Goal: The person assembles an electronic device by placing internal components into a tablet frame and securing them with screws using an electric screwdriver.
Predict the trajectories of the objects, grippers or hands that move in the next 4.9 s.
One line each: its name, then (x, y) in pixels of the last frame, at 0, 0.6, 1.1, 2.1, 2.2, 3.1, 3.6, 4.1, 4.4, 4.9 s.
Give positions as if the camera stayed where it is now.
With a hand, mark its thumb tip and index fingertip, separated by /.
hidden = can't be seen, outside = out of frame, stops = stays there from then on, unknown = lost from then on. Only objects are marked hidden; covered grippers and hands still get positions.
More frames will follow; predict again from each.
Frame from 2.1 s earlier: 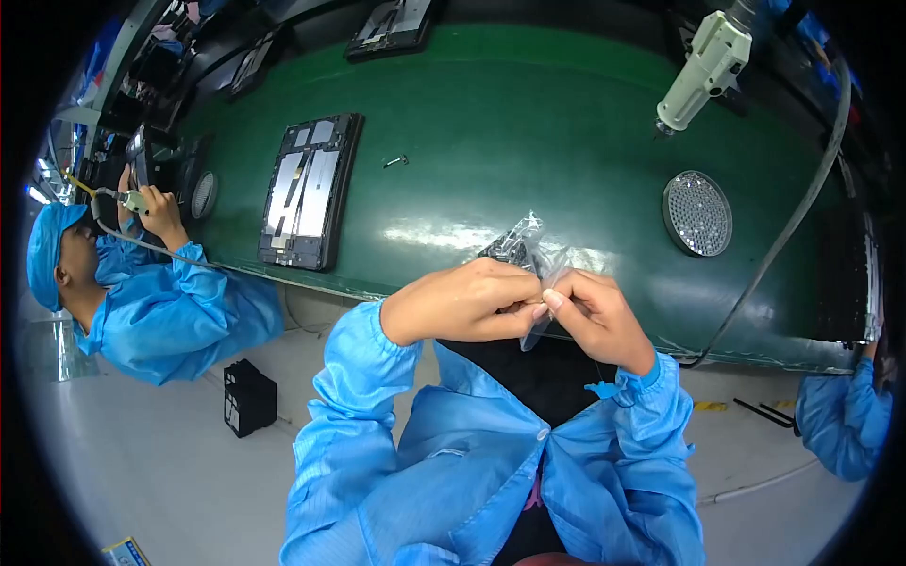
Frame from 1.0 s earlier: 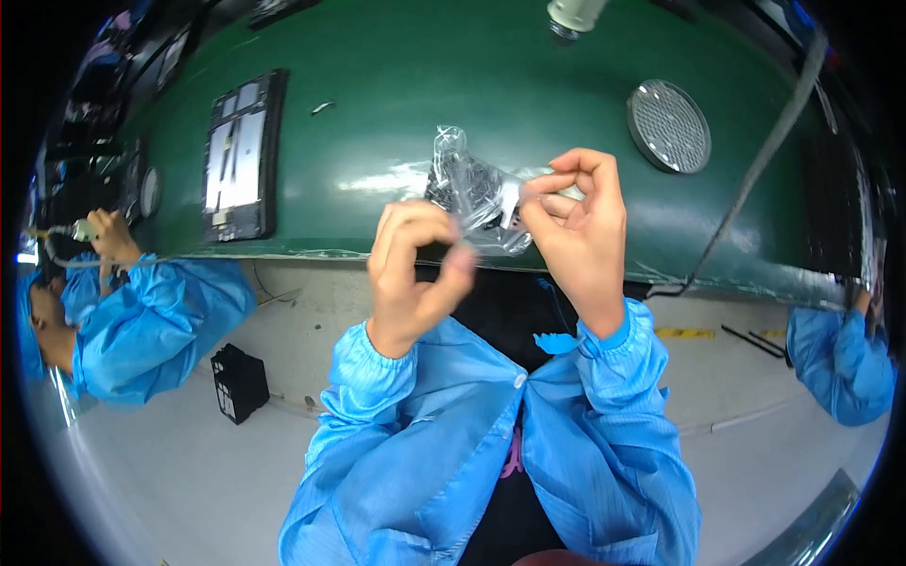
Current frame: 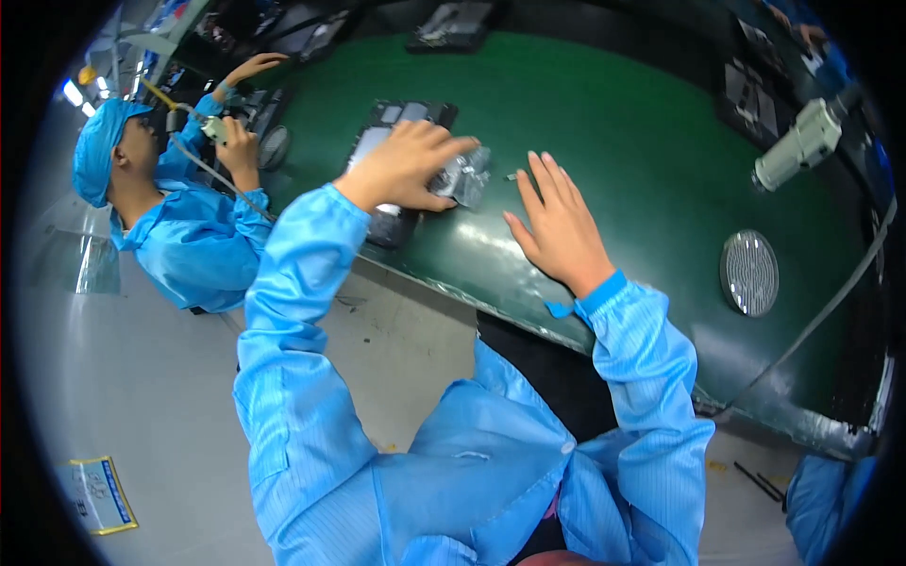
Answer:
clear plastic bag of small parts: (460, 174) (438, 169) (446, 154) stops
electric screwdriver: (798, 144) (798, 144) (769, 126) (813, 190) (818, 196) (833, 220) (829, 222) (824, 206) (787, 208) (809, 206)
open black tablet frame: (749, 102) (749, 102) (749, 102) (749, 102) (749, 102) (749, 102) (706, 75) (681, 213) (646, 238) (645, 242)
left hand: (445, 198)/(472, 143) (403, 143)/(387, 152) (424, 117)/(407, 121) (521, 180)/(517, 171) (521, 161)/(520, 148) (669, 76)/(626, 78) (685, 63)/(665, 59) (599, 197)/(577, 173) (599, 237)/(582, 197) (506, 198)/(501, 190)
right hand: (512, 216)/(526, 175) (530, 212)/(536, 196) (719, 120)/(739, 124) (772, 180)/(773, 153) (776, 190)/(776, 159) (794, 217)/(799, 188) (786, 220)/(799, 191) (806, 188)/(805, 167) (770, 173)/(773, 159) (780, 188)/(786, 174)

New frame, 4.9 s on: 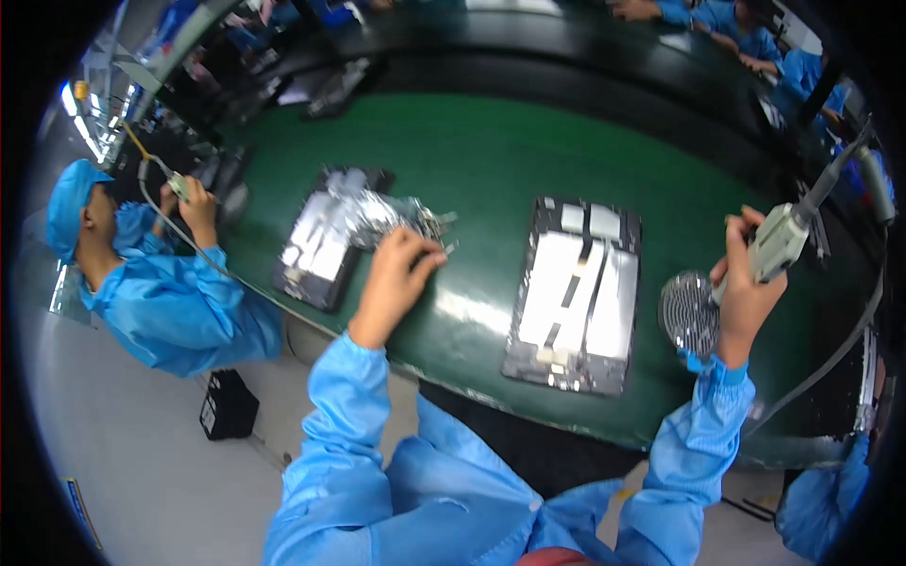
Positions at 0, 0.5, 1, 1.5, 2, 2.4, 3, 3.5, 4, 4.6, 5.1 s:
electric screwdriver: (772, 248) (787, 268) (772, 274) (768, 274) (769, 276) (768, 274) (751, 211) (625, 151) (573, 177) (555, 195) (559, 194)
small thin metal strip: (449, 249) (529, 172) (556, 164) (552, 164) (554, 164) (558, 165) (551, 190) (553, 212) (550, 214) (541, 214) (543, 216)
left hand: (439, 260)/(434, 252) (515, 176)/(520, 165) (536, 164)/(540, 153) (538, 165)/(539, 153) (538, 166)/(541, 155) (540, 167)/(543, 156) (536, 193)/(540, 187) (542, 213)/(543, 210) stops
right hand: (737, 230)/(745, 212) (745, 266)/(750, 235) (727, 269)/(728, 236) (727, 265)/(729, 237) (727, 266)/(728, 238) (727, 265)/(727, 240) (701, 201)/(691, 171) (579, 145)/(571, 119) (557, 143)/(546, 121) stops

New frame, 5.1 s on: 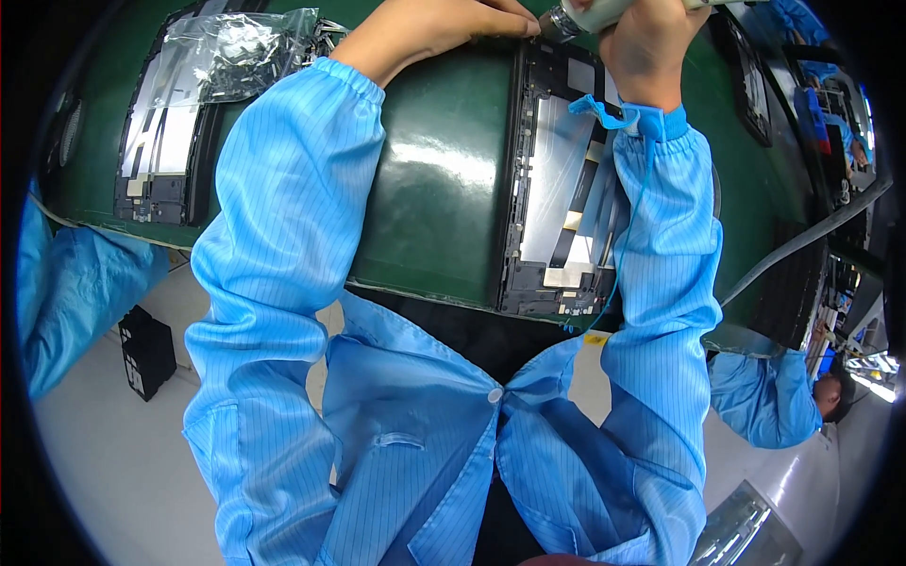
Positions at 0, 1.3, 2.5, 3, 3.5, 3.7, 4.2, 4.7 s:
electric screwdriver: (595, 11) (583, 19) (705, 9) (814, 203) (815, 198) (803, 202) (797, 193) (808, 198)
open black tablet frame: (566, 184) (566, 184) (568, 182) (598, 174) outside outside outside outside
open black tablet frame: (749, 88) (749, 88) (749, 88) (749, 88) (749, 88) (749, 88) (712, 27) (748, 36)
left hand: (528, 29)/(524, 32) (528, 28)/(523, 32) (567, 222)/(480, 184) (569, 182)/(509, 106) outside outside (670, 14)/outside outside
right hand: outside outside outside (789, 174)/(797, 156) (791, 173)/(802, 157) (780, 177)/(793, 163) (772, 169)/(785, 153) (784, 175)/(795, 162)

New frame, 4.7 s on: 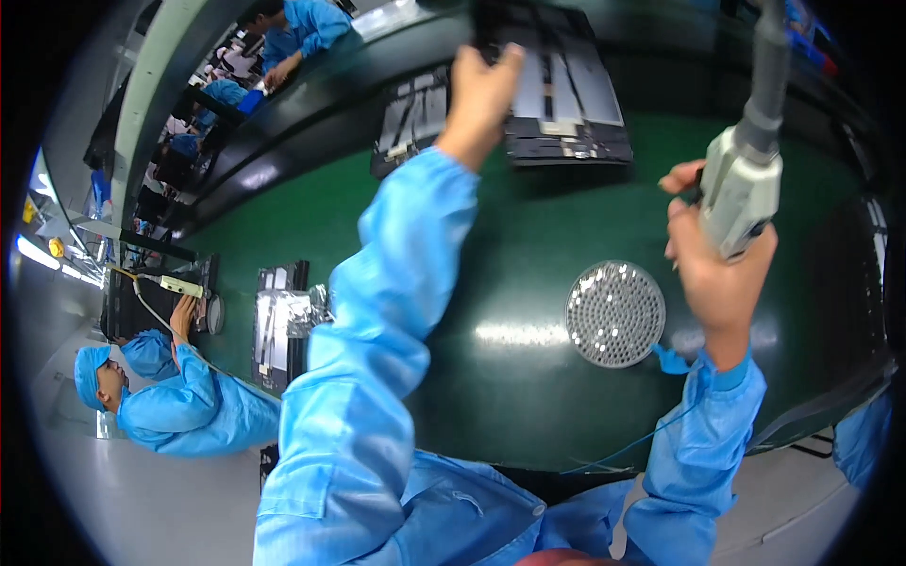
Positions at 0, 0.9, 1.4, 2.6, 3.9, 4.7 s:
electric screwdriver: (738, 191) (713, 179) (697, 178) (677, 233) (698, 207) (680, 214)
open black tablet frame: (555, 88) (476, 367) stops
small thin metal strip: hidden hidden (346, 284) (383, 203) (428, 228) (441, 243)
left hand: (519, 54)/(492, 58) (431, 338)/(404, 308) (335, 282)/(327, 272) (377, 218)/(381, 208) (414, 240)/(421, 224) (427, 249)/(429, 236)
right hand: (680, 203)/(683, 168) (653, 188)/(648, 157) (642, 193)/(636, 165) (620, 228)/(611, 195) (639, 212)/(625, 181) (621, 226)/(607, 187)

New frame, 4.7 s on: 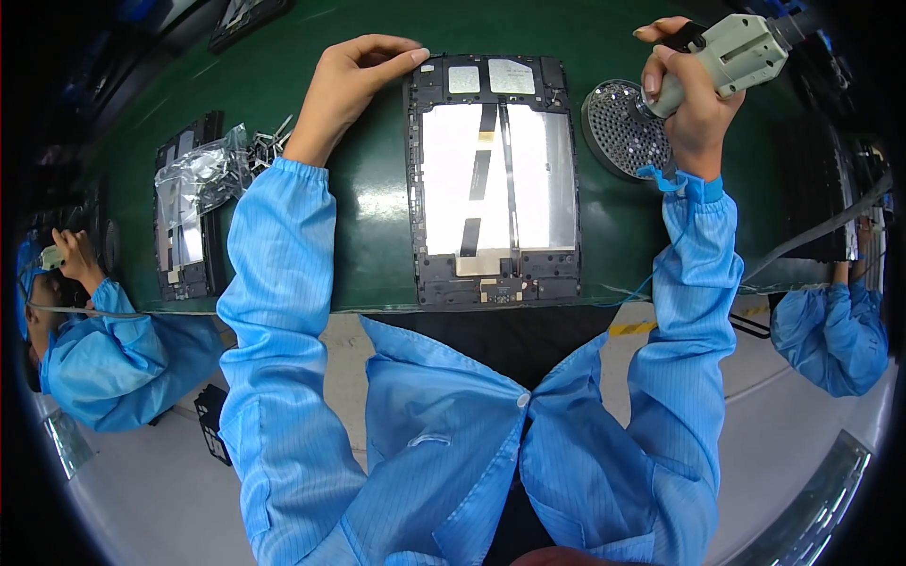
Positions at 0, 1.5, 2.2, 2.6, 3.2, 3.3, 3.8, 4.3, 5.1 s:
electric screwdriver: (726, 59) (656, 3) outside (658, 7) (643, 15) (645, 17) (628, 50) (608, 66) (748, 85)
left hand: (420, 58)/(414, 52) (420, 70)/(422, 66) (409, 65)/(409, 59) (408, 66)/(413, 58) (403, 65)/(410, 58) (403, 63)/(408, 51) (503, 149)/(506, 113) (509, 142)/(512, 120) (604, 103)/(626, 95)
right hand: (672, 53)/(660, 21) (558, 13)/outside (567, 1)/outside (571, 8)/outside (576, 3)/outside (568, 5)/outside (575, 1)/outside (538, 6)/outside (706, 51)/(688, 10)

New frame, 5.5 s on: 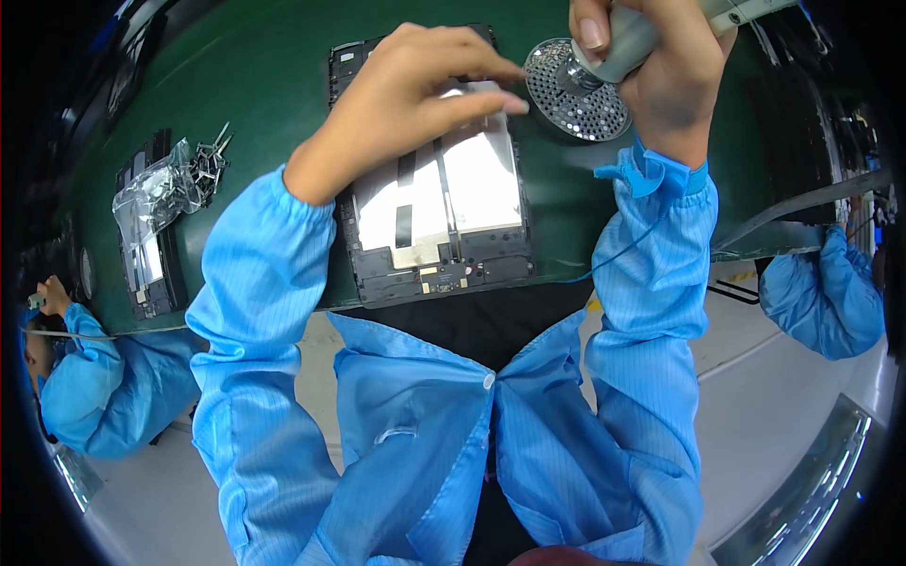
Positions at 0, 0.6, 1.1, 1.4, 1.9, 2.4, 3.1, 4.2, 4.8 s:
electric screwdriver: (644, 31) (576, 13) (572, 22) (575, 27) (571, 29) (570, 29) outside (329, 8) (327, 14)
left hand: (514, 100)/(516, 74) (481, 131)/(475, 97) (477, 124)/(473, 106) (475, 121)/(474, 99) (477, 122)/(476, 98) (480, 128)/(478, 99) (338, 37)/(347, 35) (341, 45)/(349, 52) (340, 44)/(349, 50)

